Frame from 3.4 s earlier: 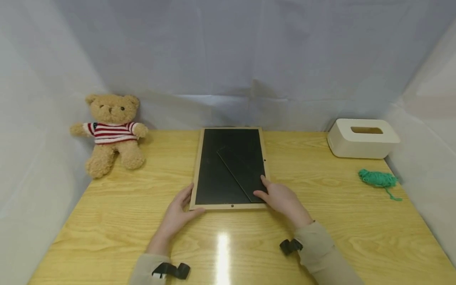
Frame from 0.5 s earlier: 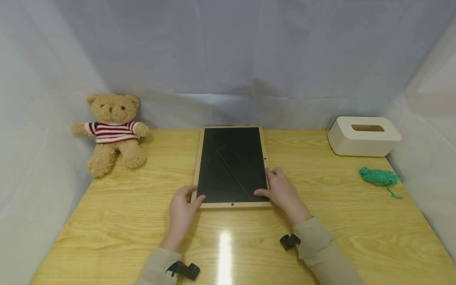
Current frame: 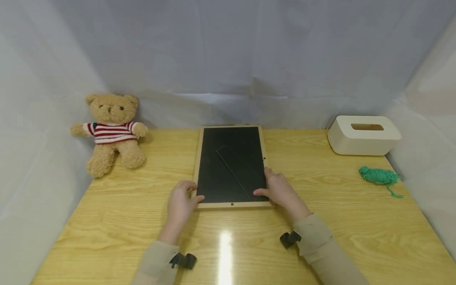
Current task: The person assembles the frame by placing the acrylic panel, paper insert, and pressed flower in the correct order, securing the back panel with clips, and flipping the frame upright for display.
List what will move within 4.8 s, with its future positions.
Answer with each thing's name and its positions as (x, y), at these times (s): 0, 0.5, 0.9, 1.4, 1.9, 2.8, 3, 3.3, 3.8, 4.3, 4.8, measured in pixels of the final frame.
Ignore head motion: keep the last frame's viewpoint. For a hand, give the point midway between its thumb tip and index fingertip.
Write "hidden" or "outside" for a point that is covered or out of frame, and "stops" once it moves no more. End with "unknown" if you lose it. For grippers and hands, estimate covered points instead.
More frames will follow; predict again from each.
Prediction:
left hand: (196, 189) (196, 189) (191, 179) (191, 180) (191, 179) (191, 180) (191, 179) (192, 179) (192, 179) (191, 180) (198, 195)

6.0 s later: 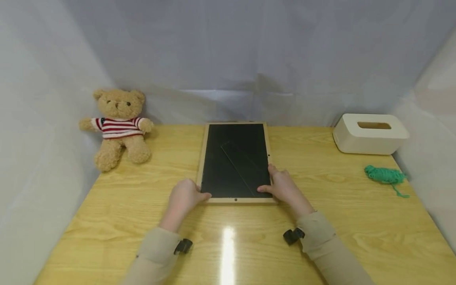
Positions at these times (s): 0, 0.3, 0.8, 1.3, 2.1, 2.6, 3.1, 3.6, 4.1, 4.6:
black back panel with stand: (236, 159) (235, 159) (235, 159) (235, 159) (235, 159) (235, 159) (235, 160) (236, 169) stops
wooden picture frame: (236, 161) (235, 161) (235, 161) (235, 161) (235, 161) (235, 161) (235, 161) (236, 170) stops
left hand: (199, 196) (198, 196) (194, 183) (197, 180) (200, 175) (200, 175) (199, 176) (198, 180) (202, 155) (204, 152)

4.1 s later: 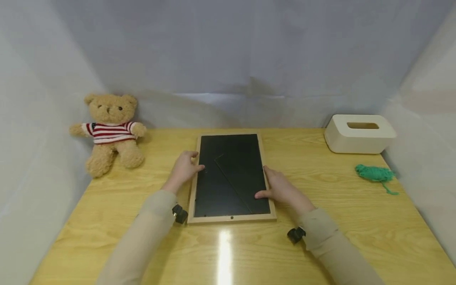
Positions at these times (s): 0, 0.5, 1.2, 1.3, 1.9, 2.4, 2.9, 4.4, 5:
left hand: (196, 158) (198, 155) (205, 149) (206, 147) (209, 146) (209, 147) (197, 162) (197, 159) (199, 159)

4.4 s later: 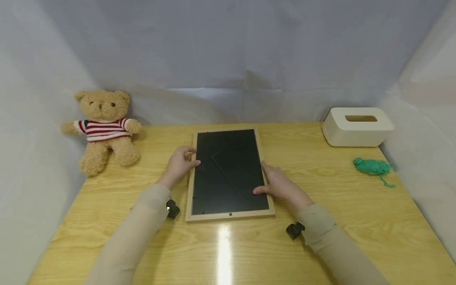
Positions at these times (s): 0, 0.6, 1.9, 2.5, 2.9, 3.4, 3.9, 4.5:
right hand: (251, 174) (251, 175) (251, 152) (248, 142) (248, 143) (247, 143) (251, 149) (255, 163)

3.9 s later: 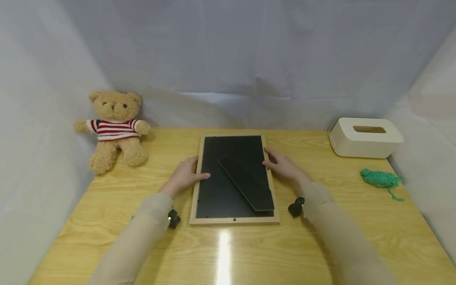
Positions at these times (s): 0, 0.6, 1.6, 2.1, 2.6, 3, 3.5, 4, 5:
right hand: (258, 154) (261, 169) stops

